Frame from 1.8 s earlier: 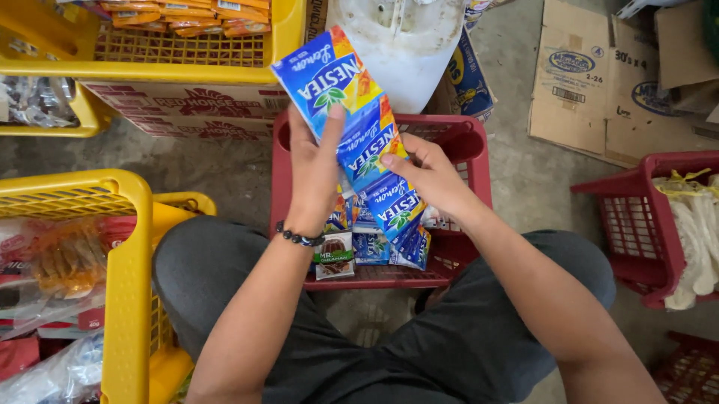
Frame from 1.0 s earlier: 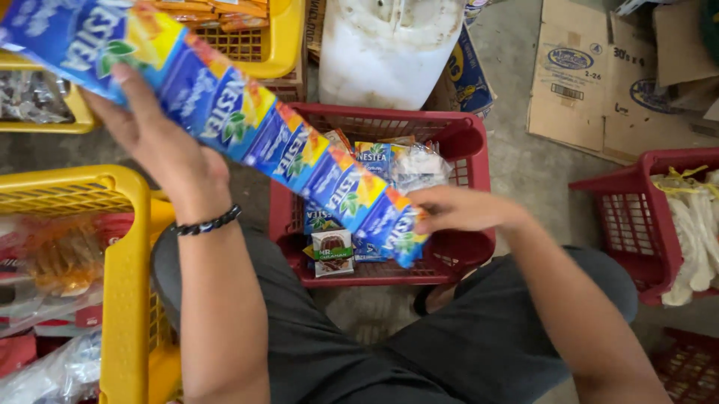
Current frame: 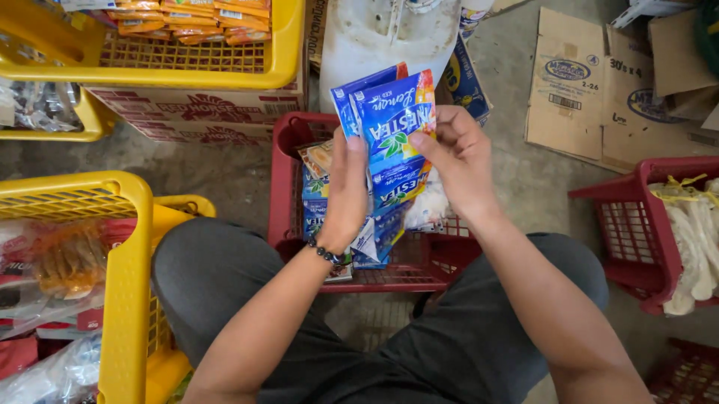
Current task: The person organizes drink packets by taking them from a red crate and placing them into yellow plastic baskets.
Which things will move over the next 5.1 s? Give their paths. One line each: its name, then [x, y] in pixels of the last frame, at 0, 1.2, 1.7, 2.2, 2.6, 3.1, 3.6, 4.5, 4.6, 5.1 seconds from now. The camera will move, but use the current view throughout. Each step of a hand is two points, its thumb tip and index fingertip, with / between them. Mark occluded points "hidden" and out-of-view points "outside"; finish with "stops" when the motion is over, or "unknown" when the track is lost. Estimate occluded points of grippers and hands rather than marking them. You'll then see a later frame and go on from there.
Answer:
Nestea lemon sachet strip: [391, 151] [268, 134] [262, 139] [387, 160] [405, 162] [396, 160] [398, 154] [423, 134] [419, 123] [244, 10]
left hand: [366, 143]/[366, 123] [187, 94]/[201, 81] [131, 102]/[110, 93] [331, 123]/[329, 110] [372, 154]/[379, 144] [367, 150]/[372, 139] [393, 155]/[379, 135] [407, 176]/[373, 126] [371, 138]/[337, 107] outside/[177, 4]
right hand: [414, 139]/[418, 120] [380, 232]/[370, 223] [452, 228]/[433, 209] [462, 179]/[436, 132] [433, 141]/[422, 103] [423, 137]/[430, 107] [408, 157]/[407, 119] [454, 142]/[444, 110] [468, 131]/[454, 100] [327, 16]/outside

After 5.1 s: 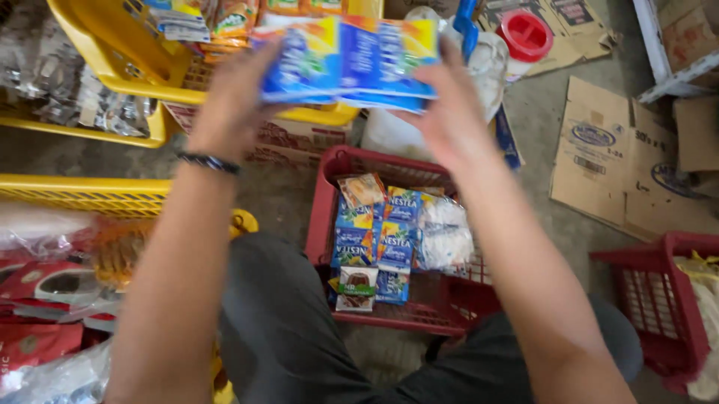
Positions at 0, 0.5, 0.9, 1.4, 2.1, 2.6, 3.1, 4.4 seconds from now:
Nestea lemon sachet strip: [346, 62] [267, 84] [276, 103] [285, 99] [307, 87] stops
Nestea lemon sachet strip: [397, 230] [397, 230] [397, 230] [397, 230] [403, 220] [422, 207] [452, 181] [481, 175]
left hand: [275, 45]/[288, 50] [227, 61]/[210, 66] [252, 111]/[236, 107] [257, 86]/[239, 77] [405, 241]/[397, 238] [419, 231]/[423, 195] [420, 186]/[430, 165] [463, 196]/[458, 171]
right hand: [419, 75]/[428, 35] [314, 89]/[322, 63] [320, 120]/[315, 119] [318, 116]/[311, 108] [402, 260]/[409, 254] [432, 204]/[432, 205] [497, 158]/[474, 160] [477, 167]/[506, 129]

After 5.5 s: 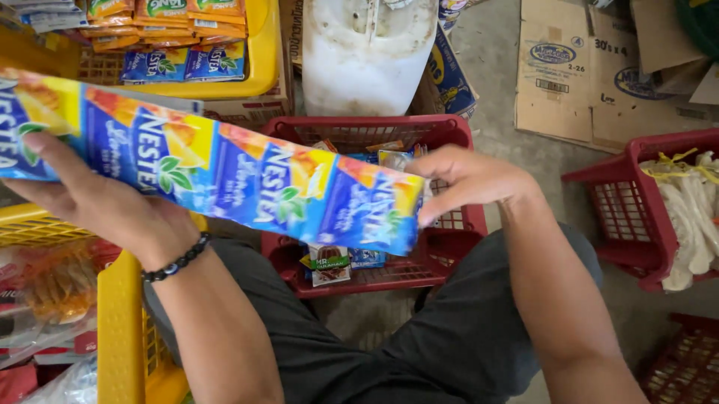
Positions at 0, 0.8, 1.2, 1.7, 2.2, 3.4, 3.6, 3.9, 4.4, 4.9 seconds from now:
Nestea lemon sachet strip: [208, 166] [363, 127] [386, 130] [265, 135] [185, 143] [411, 162] [391, 166] [341, 138] [196, 75] [151, 29]
left hand: [30, 148]/outside [312, 123]/[307, 97] [385, 162]/[372, 137] [214, 116]/[209, 94] [71, 147]/[66, 133] [376, 158]/[379, 143] [373, 155]/[368, 142] [308, 131]/[331, 115] [153, 61]/[149, 45] [97, 37]/[69, 21]
right hand: [414, 225]/[393, 205] [429, 142]/[429, 116] [413, 118]/[414, 97] [376, 215]/[366, 195] [411, 221]/[395, 205] [435, 108]/[431, 93] [407, 123]/[406, 101] [383, 162]/[387, 117] [274, 88]/[302, 32] [207, 11]/outside

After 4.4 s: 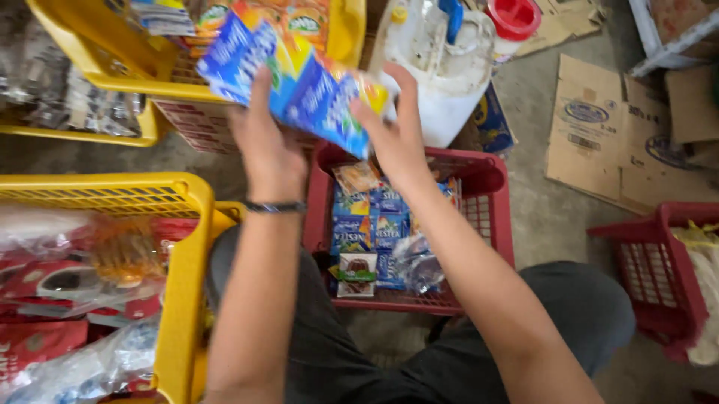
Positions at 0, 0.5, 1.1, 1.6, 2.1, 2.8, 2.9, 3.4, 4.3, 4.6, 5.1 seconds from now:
Nestea lemon sachet strip: [292, 88] [247, 45] [264, 78] [276, 72] stops
Nestea lemon sachet strip: hidden hidden hidden [439, 202] [439, 202] [433, 215] [431, 218] [495, 197] [515, 208] [503, 194] [538, 213]
left hand: [260, 72]/[254, 58] [200, 45]/[178, 29] [249, 83]/[231, 56] [412, 150]/[402, 139] [396, 255]/[389, 256] [398, 245]/[394, 239] [396, 233]/[389, 233] [399, 162]/[406, 165] [458, 209]/[457, 177] [440, 199]/[444, 193] [457, 224]/[460, 187]
right hand: [355, 107]/[386, 64] [296, 35]/[309, 10] [301, 90]/[295, 82] [399, 197]/[396, 190] [415, 253]/[416, 248] [422, 229]/[426, 230] [424, 221]/[428, 222] [480, 171]/[478, 174] [503, 172]/[487, 179] [491, 177]/[486, 163] [547, 182]/[527, 165]

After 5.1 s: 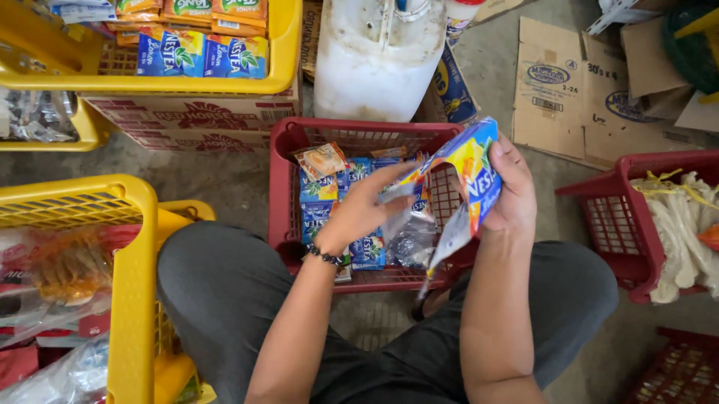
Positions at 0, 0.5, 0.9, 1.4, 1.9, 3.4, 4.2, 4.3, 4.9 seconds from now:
Nestea lemon sachet strip: [455, 180] [374, 163] [356, 149] [292, 156] [270, 164] [358, 158] [288, 154] [269, 124] [199, 23]
left hand: [413, 202]/[413, 164] [323, 147]/[350, 133] [358, 152]/[335, 132] [256, 136]/[244, 120] [165, 148]/[120, 141] [355, 155]/[330, 129] [253, 148]/[255, 132] [228, 122]/[226, 106] [159, 33]/[120, 27]
right hand: [495, 148]/[475, 133] [413, 173]/[409, 153] [386, 159]/[389, 166] [370, 226]/[360, 213] [431, 216]/[427, 197] [371, 168]/[379, 137] [347, 171]/[349, 144] [334, 148]/[360, 109] [250, 44]/outside

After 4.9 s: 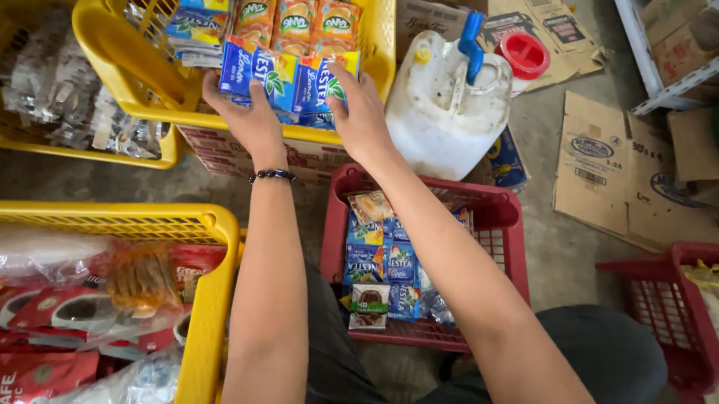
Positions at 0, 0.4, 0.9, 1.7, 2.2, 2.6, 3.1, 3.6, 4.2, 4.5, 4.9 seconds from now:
Nestea lemon sachet strip: [290, 79] [296, 102] stops
Nestea apple sachet strip: [402, 281] [402, 281] [402, 281] [395, 269] [424, 277] [479, 217] [413, 201] [423, 214] [477, 206] [450, 207] [442, 215]
left hand: [250, 81]/[218, 73] [262, 116]/[254, 93] [282, 96]/[255, 68] [403, 293]/[401, 291] [436, 291]/[421, 234] [502, 232]/[484, 173] [429, 185]/[421, 153] [362, 164]/[400, 143] [403, 177]/[453, 179] [374, 168]/[428, 158] [374, 168]/[429, 158]
right hand: [331, 100]/[335, 58] [337, 128]/[341, 112] [362, 150]/[354, 126] [406, 287]/[414, 284] [421, 254]/[420, 257] [510, 176]/[494, 178] [432, 245]/[419, 239] [463, 242]/[451, 219] [543, 198]/[530, 192] [505, 207]/[490, 200] [488, 213]/[475, 204]

